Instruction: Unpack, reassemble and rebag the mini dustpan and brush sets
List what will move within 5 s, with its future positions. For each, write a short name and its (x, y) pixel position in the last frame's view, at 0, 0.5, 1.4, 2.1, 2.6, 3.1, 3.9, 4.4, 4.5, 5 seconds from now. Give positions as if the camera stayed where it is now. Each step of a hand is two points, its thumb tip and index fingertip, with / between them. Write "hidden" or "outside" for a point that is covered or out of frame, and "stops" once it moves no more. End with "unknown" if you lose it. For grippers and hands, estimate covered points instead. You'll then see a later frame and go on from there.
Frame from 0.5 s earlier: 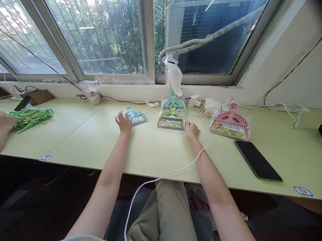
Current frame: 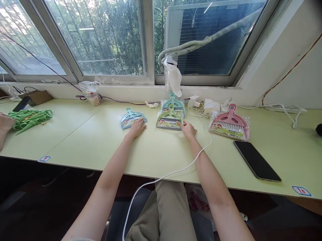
left hand: (146, 126)/(145, 120) (143, 124)/(144, 120) (135, 121)/(135, 120) (142, 124)/(142, 120) (141, 123)/(143, 119) (143, 122)/(144, 119) (142, 121)/(142, 118) (128, 117)/(130, 115) (129, 117)/(130, 115) (142, 114)/(144, 112)

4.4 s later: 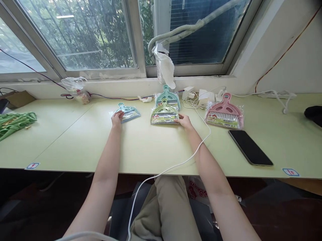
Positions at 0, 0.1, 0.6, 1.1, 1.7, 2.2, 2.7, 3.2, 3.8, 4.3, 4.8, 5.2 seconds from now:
green mini dustpan: (165, 114) (165, 114) (163, 111) (155, 111) (152, 109) (157, 110) (159, 112) (160, 112) (167, 110) (166, 110) (165, 110) (160, 113)
green mini brush with grey bristles: (165, 112) (165, 113) (162, 109) (154, 110) (151, 108) (156, 109) (159, 111) (160, 112) (166, 108) (165, 109) (165, 108) (160, 112)
colorful paper label card: (165, 119) (164, 119) (162, 117) (155, 119) (153, 116) (158, 119) (162, 119) (163, 120) (168, 116) (167, 117) (166, 116) (162, 119)
clear plastic bag: (165, 113) (165, 113) (161, 110) (151, 111) (148, 109) (153, 110) (157, 111) (156, 111) (163, 108) (162, 109) (160, 109) (153, 108)
left hand: (121, 114)/(122, 111) (122, 114)/(123, 111) (135, 110)/(137, 108) (147, 116)/(147, 113) (146, 114)/(143, 109) (149, 117)/(151, 114) (153, 124)/(156, 120) (142, 109)/(148, 114) (154, 119)/(156, 123) (154, 119)/(153, 123) (151, 115)/(149, 120) (144, 112)/(143, 115)
right hand: (172, 119)/(175, 114) (172, 120)/(175, 114) (171, 117)/(174, 112) (167, 118)/(168, 109) (160, 119)/(158, 123) (163, 117)/(169, 114) (167, 115)/(169, 115) (165, 115)/(168, 115) (172, 112)/(175, 113) (170, 115)/(173, 113) (169, 115)/(173, 114) (165, 115)/(169, 114)

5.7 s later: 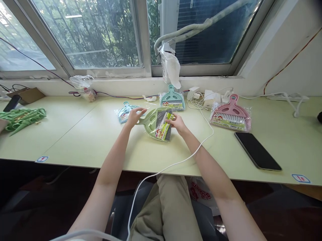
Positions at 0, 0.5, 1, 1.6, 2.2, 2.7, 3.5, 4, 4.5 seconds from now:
green mini dustpan: (157, 124) (162, 119) (166, 115) (164, 115) (161, 117) (164, 129) (164, 129) (156, 120) (155, 130)
green mini brush with grey bristles: (157, 123) (163, 119) (166, 114) (164, 114) (162, 117) (165, 129) (167, 128) (175, 116) (186, 131)
colorful paper label card: (164, 126) (169, 121) (173, 118) (170, 117) (187, 129) (194, 126) stops
clear plastic bag: (149, 114) (132, 109) (124, 116) stops
left hand: (147, 110)/(146, 112) (127, 108)/(128, 110) (122, 109)/(118, 104) (153, 113)/(144, 105) (150, 111)/(146, 103) (160, 117)/(157, 107) (160, 117)/(153, 102) (146, 112)/(147, 105) (151, 120)/(152, 119)
right hand: (163, 121)/(167, 116) (169, 116)/(174, 114) (174, 113)/(178, 111) (172, 113)/(175, 113) (197, 117)/(195, 111) (163, 119)/(166, 116) (165, 121)/(167, 122) (176, 108)/(174, 111) (182, 124)/(187, 123)

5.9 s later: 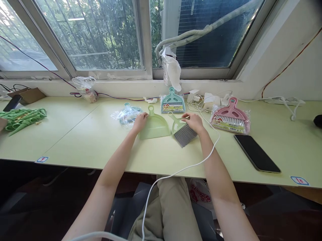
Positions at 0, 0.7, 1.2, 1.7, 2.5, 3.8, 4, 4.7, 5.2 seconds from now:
green mini dustpan: (154, 125) (157, 138) (165, 134) (165, 134) (165, 129) (162, 122) (162, 122) (162, 121) (162, 120)
green mini brush with grey bristles: (182, 130) (169, 133) (165, 132) (165, 132) (165, 128) (162, 123) (162, 121) (162, 120) (161, 118)
colorful paper label card: (195, 127) (195, 127) (195, 127) (195, 127) (195, 127) (174, 116) (168, 124) (163, 127) (164, 124)
left hand: (148, 116)/(150, 118) (165, 125)/(163, 125) (165, 123)/(165, 123) (165, 123)/(163, 127) (162, 126)/(162, 122) (158, 120)/(155, 116) (158, 119)/(156, 114) (160, 124)/(157, 115) (159, 124)/(155, 113)
right hand: (182, 120)/(181, 119) (171, 123)/(172, 123) (167, 124)/(166, 125) (166, 125)/(166, 123) (180, 115)/(178, 115) (182, 112)/(181, 108) (170, 119)/(172, 117) (169, 123)/(171, 122) (173, 122)/(174, 120)

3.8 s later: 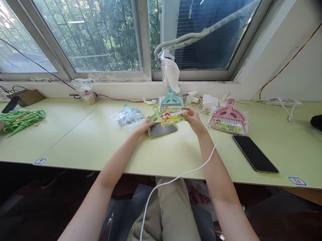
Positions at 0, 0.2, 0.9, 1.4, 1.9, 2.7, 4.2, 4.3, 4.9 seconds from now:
green mini dustpan: (161, 123) (162, 124) (161, 123) (161, 121) (161, 120) (160, 114) stops
green mini brush with grey bristles: (161, 124) (161, 122) (161, 121) (160, 120) (161, 119) (159, 113) stops
colorful paper label card: (173, 117) (167, 126) (163, 128) (163, 125) (163, 126) (162, 120) stops
left hand: (157, 122)/(154, 117) (158, 121)/(155, 115) (159, 125)/(156, 116) (158, 125)/(154, 114) (158, 125)/(154, 115) (157, 119)/(150, 109) stops
right hand: (181, 114)/(180, 109) (170, 121)/(171, 118) (168, 124)/(171, 123) (172, 123)/(173, 121) (173, 123)/(174, 123) (171, 119)/(176, 117) (166, 122)/(165, 121) stops

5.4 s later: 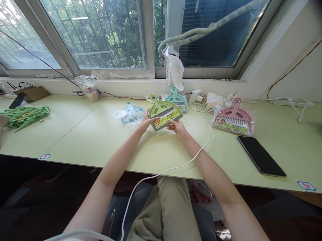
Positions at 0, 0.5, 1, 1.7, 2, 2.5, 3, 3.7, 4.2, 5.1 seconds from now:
green mini dustpan: (164, 112) (164, 113) (164, 113) (164, 115) (162, 119) (160, 123) (159, 123) (160, 123) (165, 119) (161, 118)
green mini brush with grey bristles: (164, 112) (163, 112) (163, 112) (164, 115) (161, 118) (159, 121) (159, 122) (159, 122) (164, 118) (160, 117)
colorful paper label card: (167, 118) (166, 118) (166, 118) (167, 119) (165, 122) (163, 124) (163, 124) (163, 125) (167, 121) (164, 121)
clear plastic bag: (129, 116) (129, 116) (129, 116) (127, 116) (129, 118) (125, 117) (129, 113) (135, 111) (148, 108) (154, 110)
left hand: (160, 118)/(154, 107) (160, 118)/(155, 110) (160, 118)/(154, 110) (146, 115)/(145, 115) (147, 120)/(147, 122) (139, 122)/(140, 118) (142, 118)/(145, 117) (142, 116)/(148, 110) (146, 116)/(154, 111) (152, 112)/(153, 110)
right hand: (168, 120)/(168, 120) (169, 120)/(168, 120) (168, 120)/(168, 120) (169, 120)/(168, 121) (167, 123)/(167, 123) (166, 125)/(165, 125) (165, 125)/(164, 126) (166, 125)/(165, 125) (170, 122)/(169, 121) (166, 122)/(166, 122)

